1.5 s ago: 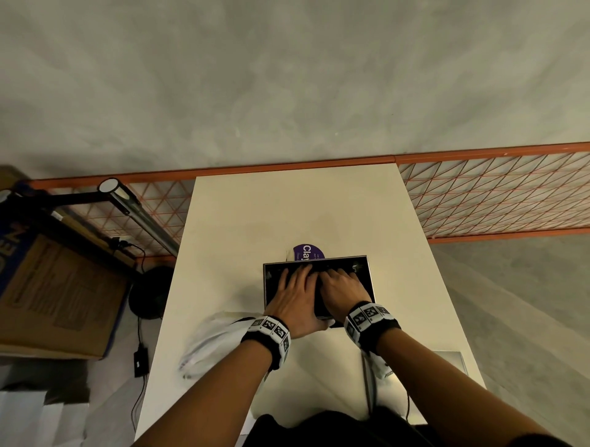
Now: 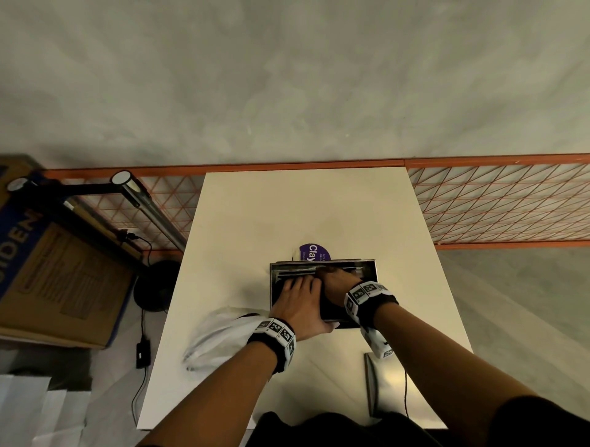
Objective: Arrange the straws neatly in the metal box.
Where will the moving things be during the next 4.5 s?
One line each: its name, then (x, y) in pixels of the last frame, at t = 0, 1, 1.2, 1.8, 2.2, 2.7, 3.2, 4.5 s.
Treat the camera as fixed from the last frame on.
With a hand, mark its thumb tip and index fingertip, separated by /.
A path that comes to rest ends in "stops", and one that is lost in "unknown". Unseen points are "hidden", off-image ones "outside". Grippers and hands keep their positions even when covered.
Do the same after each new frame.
bunch of black straws: (324, 297) (325, 292) (325, 289) (327, 285) (326, 284) (325, 279) (327, 278) (325, 289)
left hand: (337, 325)/(318, 288) (339, 318)/(327, 277) (338, 317)/(330, 277) (339, 302)/(331, 270) (316, 302)/(331, 267) (316, 276)/(340, 255) (316, 275)/(324, 258) (318, 322)/(323, 300)
right hand: (320, 282)/(315, 281) (324, 277)/(325, 279) (330, 269)/(331, 273) (358, 264)/(351, 261) (361, 265)/(354, 259) (366, 258)/(361, 251) (365, 266)/(355, 263) (334, 325)/(335, 297)

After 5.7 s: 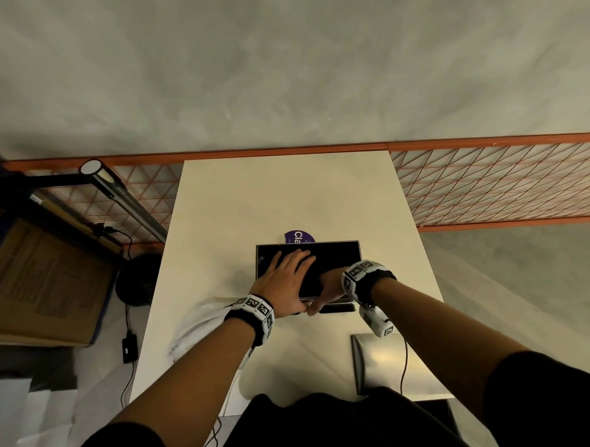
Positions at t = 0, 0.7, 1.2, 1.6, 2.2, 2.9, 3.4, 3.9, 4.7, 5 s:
bunch of black straws: (311, 272) (311, 286) (311, 285) (312, 274) (312, 271) (318, 276) (320, 283) (320, 281) stops
left hand: (313, 309)/(312, 254) (312, 318)/(312, 266) (318, 316)/(311, 265) (321, 307)/(313, 251) (322, 300)/(316, 258) (322, 305)/(321, 291) (321, 305)/(319, 290) (318, 304)/(316, 290) (319, 280)/(330, 257) (313, 279)/(331, 255)
right hand: (307, 312)/(313, 286) (314, 325)/(313, 290) (330, 313)/(332, 292) (328, 303)/(328, 283) (322, 301)/(322, 284) (327, 301)/(322, 286) (321, 275)/(328, 277) (316, 273)/(322, 277) (373, 250)/(360, 246) (356, 254)/(350, 246)

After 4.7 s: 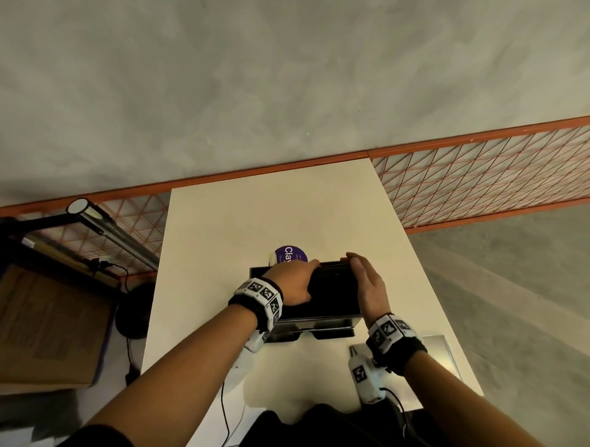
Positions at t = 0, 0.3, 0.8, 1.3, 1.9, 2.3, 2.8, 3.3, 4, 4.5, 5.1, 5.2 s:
metal box: (306, 301) (304, 302) (305, 299) (302, 285) (301, 284) (304, 283) (303, 284) (305, 289) (307, 293) stops
bunch of black straws: (312, 293) (309, 291) (305, 291) (303, 276) (301, 275) (304, 276) (303, 279) (305, 288) (306, 297) stops
left hand: (308, 294)/(318, 270) (303, 295)/(319, 268) (300, 299)/(306, 279) (313, 313)/(302, 269) (320, 307)/(309, 261) (312, 307)/(299, 263) (315, 307)/(301, 278) (315, 314)/(304, 282) (318, 322)/(300, 284) (319, 325)/(299, 297) stops
right hand: (356, 260)/(344, 256) (341, 265)/(335, 257) (309, 336)/(310, 302) (317, 315)/(312, 288) (336, 290)/(334, 273) (314, 310)/(314, 302) (306, 278)/(310, 281) (308, 289)/(306, 283) (308, 291)/(307, 288) (297, 289)/(292, 271) (295, 287)/(291, 274) (298, 288)/(294, 276)

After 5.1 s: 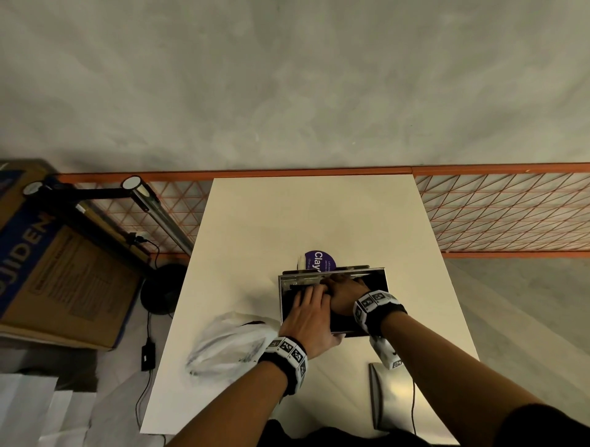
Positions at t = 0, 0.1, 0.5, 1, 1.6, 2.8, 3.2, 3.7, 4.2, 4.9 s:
bunch of black straws: (334, 308) (333, 308) (333, 311) (336, 304) (336, 299) (337, 320) (337, 309) (337, 305) stops
left hand: (343, 334)/(329, 301) (343, 335)/(327, 300) (343, 337)/(324, 289) (335, 336)/(331, 288) (338, 322)/(329, 287) (333, 350)/(328, 311) (336, 341)/(325, 308) (339, 336)/(328, 303) stops
right hand: (324, 293)/(320, 280) (326, 295)/(323, 282) (325, 304)/(329, 287) (345, 337)/(334, 288) (340, 325)/(331, 278) (344, 353)/(342, 312) (344, 345)/(341, 308) (345, 344)/(341, 306) (346, 341)/(343, 312) (345, 343)/(342, 313)

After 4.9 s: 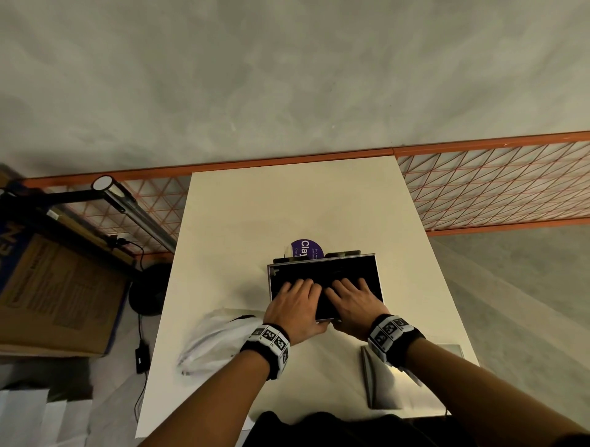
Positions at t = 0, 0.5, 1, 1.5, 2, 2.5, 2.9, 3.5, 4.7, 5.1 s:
left hand: (328, 321)/(316, 294) (329, 320)/(316, 292) (329, 317)/(316, 296) (328, 314)/(315, 290) (327, 311)/(317, 283) (329, 315)/(317, 285) (326, 314)/(316, 291) (327, 311)/(315, 283) (326, 315)/(313, 303) (326, 320)/(312, 309)
right hand: (335, 329)/(331, 299) (335, 327)/(328, 292) (336, 326)/(333, 301) (333, 320)/(325, 286) (331, 317)/(322, 277) (329, 313)/(322, 274) (331, 317)/(322, 277) (330, 310)/(319, 273) (336, 316)/(324, 295) (339, 323)/(324, 302)

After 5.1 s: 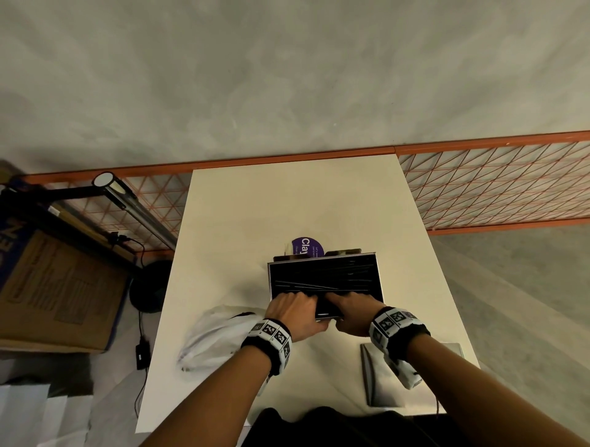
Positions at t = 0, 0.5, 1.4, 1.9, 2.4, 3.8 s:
bunch of black straws: (325, 287) (326, 287) (324, 279) (323, 273) (325, 285) (324, 273)
left hand: (326, 317)/(312, 307) (327, 319)/(310, 312) (326, 313)/(309, 310) (327, 309)/(311, 305) (321, 319)/(310, 315) (332, 304)/(320, 277)
right hand: (339, 321)/(324, 300) (339, 323)/(323, 303) (336, 318)/(320, 302) (335, 313)/(333, 306) (330, 324)/(322, 311) (325, 281)/(330, 280)

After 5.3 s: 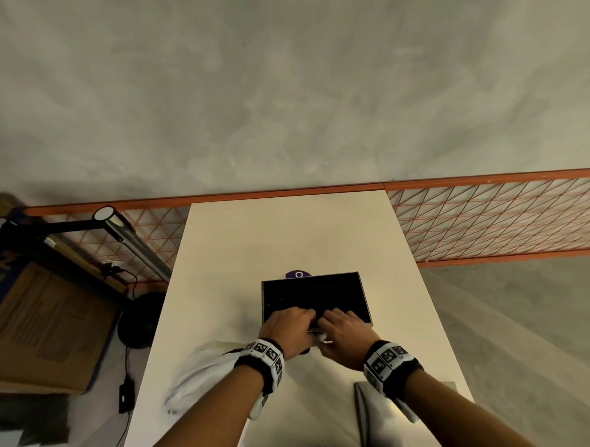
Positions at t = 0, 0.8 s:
left hand: (322, 335)/(309, 324) (267, 303)/(261, 308)
right hand: (320, 343)/(325, 333) (364, 306)/(366, 312)

